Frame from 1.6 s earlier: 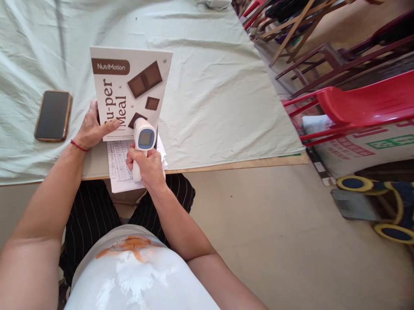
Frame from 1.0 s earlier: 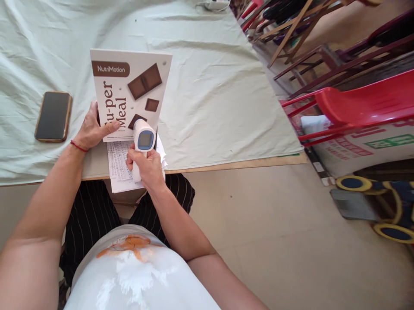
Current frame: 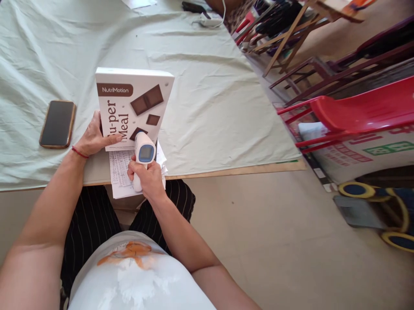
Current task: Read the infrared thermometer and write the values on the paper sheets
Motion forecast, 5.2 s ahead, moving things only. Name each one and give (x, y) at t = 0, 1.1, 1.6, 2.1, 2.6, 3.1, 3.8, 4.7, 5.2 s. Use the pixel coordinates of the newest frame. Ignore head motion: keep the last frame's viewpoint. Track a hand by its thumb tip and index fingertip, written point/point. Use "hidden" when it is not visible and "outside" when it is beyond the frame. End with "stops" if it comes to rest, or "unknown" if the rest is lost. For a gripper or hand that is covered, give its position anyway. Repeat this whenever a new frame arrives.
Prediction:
white Su-per Meal box: (133, 108) (110, 92) stops
white and blue infrared thermometer: (143, 158) (201, 143) stops
black pen: hidden (155, 150) (155, 150) (206, 131) (160, 155) (166, 152) (161, 160) stops
left hand: (122, 141)/(116, 116) (107, 121)/(78, 89) (136, 160)/(139, 144) (135, 169)/(138, 143) (137, 168)/(139, 141) (138, 168)/(139, 142) (139, 166)/(139, 142) (137, 167)/(138, 142) (135, 162)/(140, 143)
right hand: (128, 163)/(132, 166) (191, 147)/(198, 147) (161, 144)/(149, 140) (180, 137)/(178, 136) (141, 154)/(140, 153) (145, 155)/(146, 157) (142, 159)/(144, 160) (145, 157)/(145, 160) (146, 156)/(147, 160)

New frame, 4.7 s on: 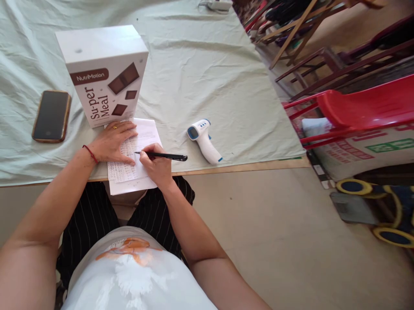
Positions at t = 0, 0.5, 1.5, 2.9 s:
white Su-per Meal box: (105, 77) (105, 77) (105, 77) (105, 59)
black pen: (162, 156) (162, 155) (164, 155) (157, 147)
left hand: (135, 162)/(137, 137) (133, 158)/(138, 137) (133, 158)/(139, 138) (104, 110)/(105, 96)
right hand: (143, 152)/(144, 156) (144, 151)/(145, 155) (145, 152)/(146, 155) (149, 155)/(148, 141)

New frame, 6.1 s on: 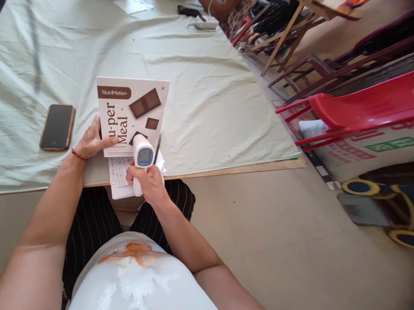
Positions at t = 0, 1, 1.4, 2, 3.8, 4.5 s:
white Su-per Meal box: hidden (131, 116) (132, 116) (132, 116) (112, 96) (111, 96)
white and blue infrared thermometer: (141, 161) (141, 161) (142, 161) (144, 160) (201, 148) (201, 148)
black pen: (157, 152) (157, 152) (157, 152) (157, 152) (153, 154) (164, 163)
right hand: (127, 168)/(131, 170) (128, 169)/(132, 170) (128, 169)/(132, 170) (130, 168)/(134, 166) (162, 149)/(153, 144) (147, 151)/(147, 148)

